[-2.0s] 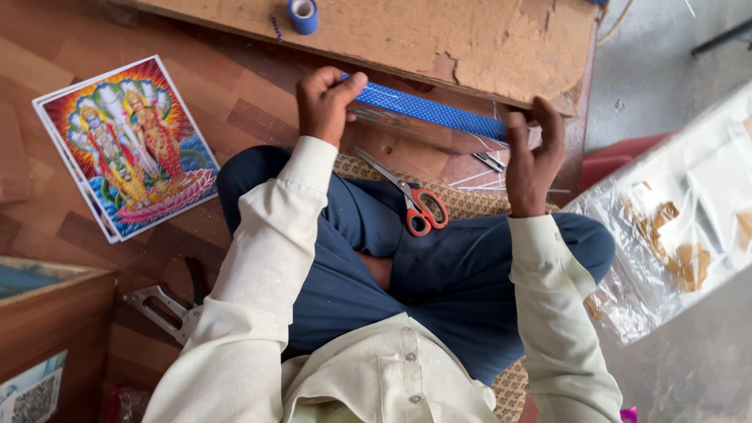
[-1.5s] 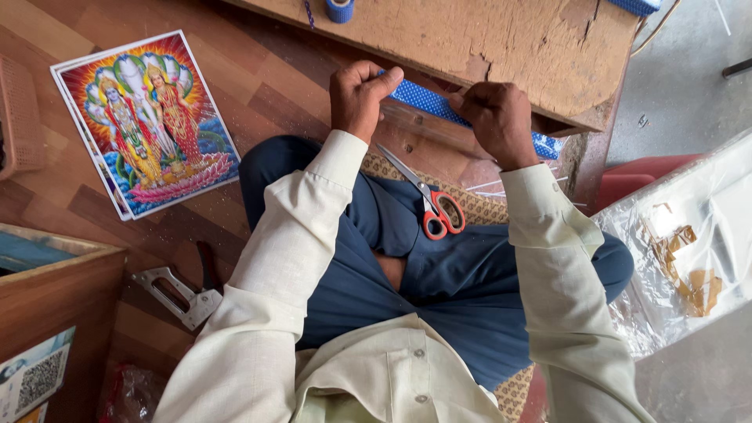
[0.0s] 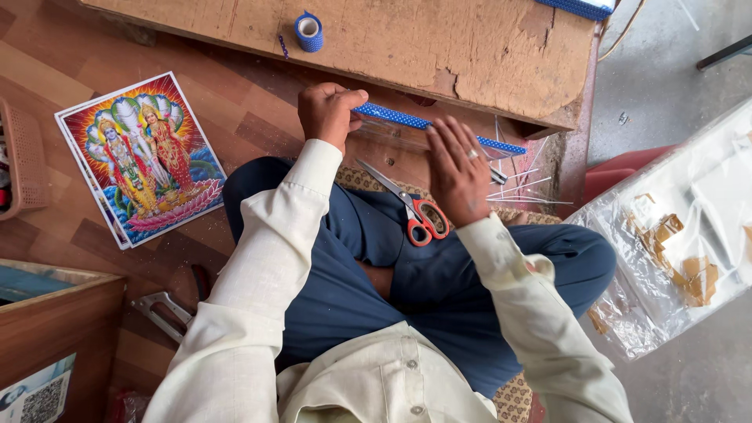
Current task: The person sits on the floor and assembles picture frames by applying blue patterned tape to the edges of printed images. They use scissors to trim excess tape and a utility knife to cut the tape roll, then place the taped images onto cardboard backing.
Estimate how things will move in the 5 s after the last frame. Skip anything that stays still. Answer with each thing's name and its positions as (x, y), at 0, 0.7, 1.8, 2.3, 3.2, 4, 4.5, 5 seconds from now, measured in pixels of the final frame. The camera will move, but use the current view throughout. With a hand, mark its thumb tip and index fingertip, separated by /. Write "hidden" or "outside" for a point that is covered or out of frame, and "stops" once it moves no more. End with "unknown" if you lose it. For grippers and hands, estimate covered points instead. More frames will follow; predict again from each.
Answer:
deity picture with blue taped border: (417, 132) (428, 133) (431, 131) (437, 99) (431, 65) (438, 68) stops
blue dotted tape roll: (309, 32) (309, 32) (309, 32) (309, 32) (309, 32) (430, 157) (424, 158) (346, 136)
left hand: (364, 92)/(357, 102) (402, 125)/(419, 120) (373, 107)/(342, 75) outside (342, 80)/(318, 68) (408, 170)/(413, 156) (420, 172)/(409, 161) (363, 154)/(345, 142)
right hand: (431, 148)/(436, 127) (421, 138)/(424, 127) (475, 149)/(489, 135) (516, 129)/(500, 128) (489, 125)/(482, 129) (434, 160)/(425, 144) (431, 157)/(429, 159) (490, 145)/(488, 151)

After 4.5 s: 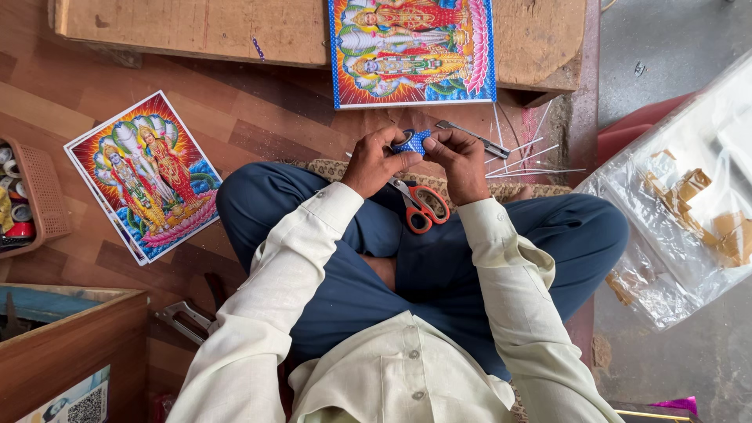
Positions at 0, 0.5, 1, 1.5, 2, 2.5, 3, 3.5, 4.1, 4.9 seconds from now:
blue dotted tape roll: (411, 143) (333, 132) (314, 124) (314, 122) (315, 121) (323, 117) (321, 116) (321, 118) (316, 131) (336, 136)
left hand: (418, 157)/(407, 147) (359, 145)/(340, 135) (334, 130)/(323, 121) (335, 123)/(326, 119) (335, 124)/(327, 120) (343, 119)/(334, 118) (343, 119)/(335, 119) (340, 120)/(333, 120) (329, 118)/(324, 120) (349, 118)/(348, 122)
right hand: (428, 140)/(427, 141) (493, 118)/(492, 125) (497, 118)/(496, 125) (498, 115)/(496, 123) (498, 113)/(495, 121) (505, 110)/(506, 120) (506, 109)/(506, 120) (501, 112)/(506, 120) (498, 106)/(496, 110) (382, 108)/(406, 105)

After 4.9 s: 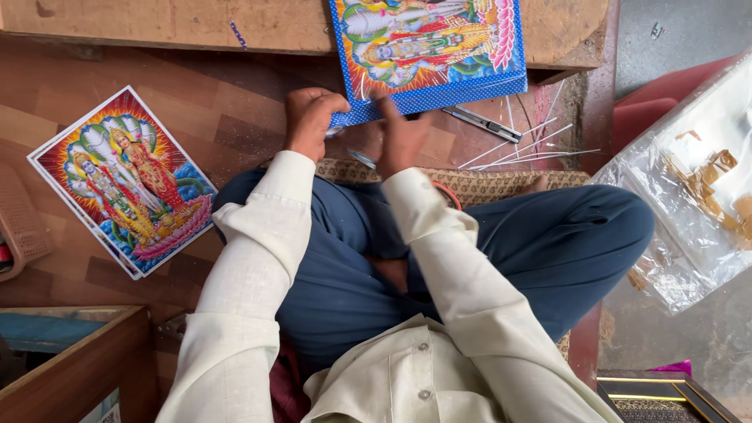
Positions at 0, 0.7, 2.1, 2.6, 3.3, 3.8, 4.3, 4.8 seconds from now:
deity picture with blue taped border: (425, 41) (425, 41) (425, 41) (425, 41) (458, 32) (377, 97) (375, 94) (430, 82)
blue dotted tape roll: (333, 127) (355, 121) (358, 110) outside (246, 13) stops
orange-handled scissors: (374, 166) (418, 184) (389, 174) (421, 189) stops
left hand: (343, 102)/(342, 106) (370, 94)/(369, 95) (362, 92)/(366, 70) (288, 4)/outside (352, 38)/(324, 5) (353, 86)/(336, 61) (300, 62)/(268, 19) (412, 62)/(390, 45)
right hand: (379, 89)/(405, 83) (434, 209)/(443, 181) (387, 181)/(387, 167) (438, 210)/(435, 176) (472, 64)/(479, 46) (454, 67)/(440, 58) (450, 72)/(454, 50) (498, 48)/(503, 45)

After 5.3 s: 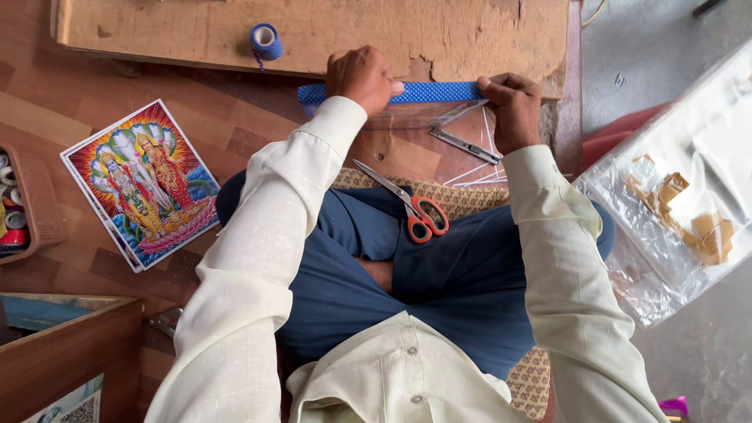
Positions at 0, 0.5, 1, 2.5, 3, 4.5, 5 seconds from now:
deity picture with blue taped border: (411, 103) (402, 102) (390, 100) (404, 106) (409, 102) (389, 97) (401, 99)
left hand: (404, 88)/(384, 87) (408, 79)/(392, 73) (333, 79)/(333, 84) (326, 82)/(324, 94) (329, 77)/(327, 85) (331, 88)/(319, 75) (339, 84)/(312, 72)
right hand: (482, 83)/(484, 90) (408, 119)/(405, 92) (412, 111)/(411, 83) (488, 87)/(489, 87) (476, 93)/(499, 73) (442, 91)/(451, 81) (470, 79)/(492, 58)

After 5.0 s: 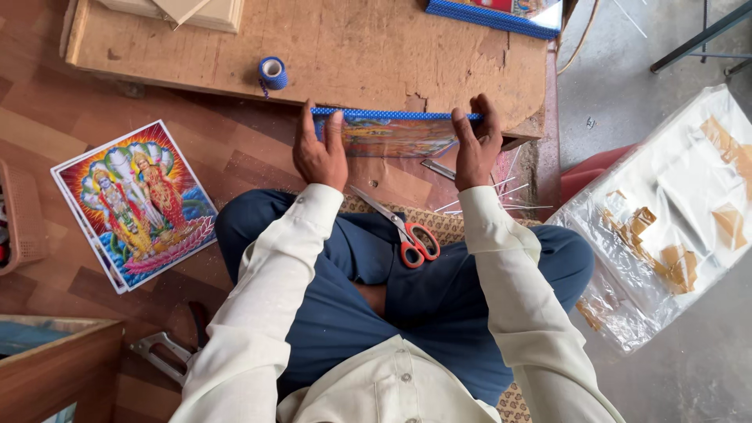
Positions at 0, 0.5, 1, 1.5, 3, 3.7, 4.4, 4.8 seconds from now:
deity picture with blue taped border: (394, 130) (396, 130) (397, 131) (387, 154) (430, 193) outside outside outside
left hand: (338, 114)/(312, 102) (319, 102)/(319, 99) (289, 46)/(296, 56) (281, 77)/(290, 80) (388, 195)/(397, 180) outside (423, 32)/(423, 20) (414, 47)/(409, 21)
right hand: (458, 115)/(478, 98) (475, 111)/(461, 105) (471, 160)/(496, 134) (455, 170)/(449, 163) (497, 169)/(483, 168) (555, 17)/(552, 12) (537, 49)/(549, 35) (516, 80)/(538, 55)

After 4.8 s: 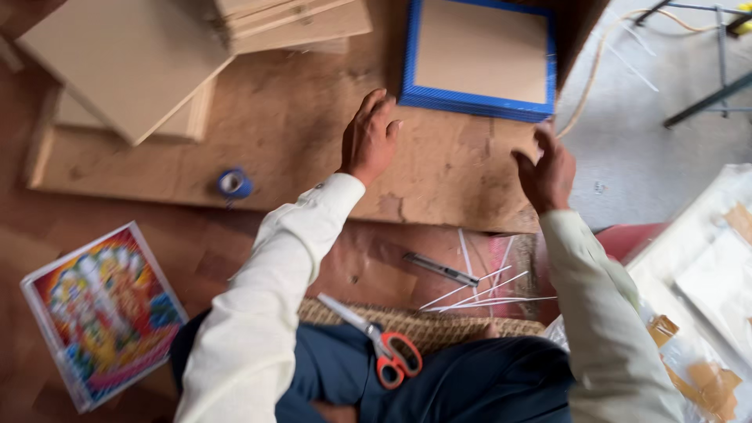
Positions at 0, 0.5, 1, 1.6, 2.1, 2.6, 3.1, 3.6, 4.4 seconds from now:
tan cardboard backing board: (127, 56) (160, 60) (106, 31) (378, 142) (370, 169) (367, 193) stops
left hand: (397, 122)/(390, 98) (155, 105)/(156, 116) (111, 92)/(115, 82) (308, 222)/(310, 210) (318, 209)/(320, 202) (258, 213)/(247, 206) unknown
right hand: (510, 148)/(532, 124) (428, 261)/(432, 241) (435, 236)/(442, 222) (424, 228)/(414, 222) (415, 219)/(409, 213) (568, 354)/(579, 351) (493, 325)/(503, 322) (506, 302)/(518, 299) (506, 299)/(524, 287)

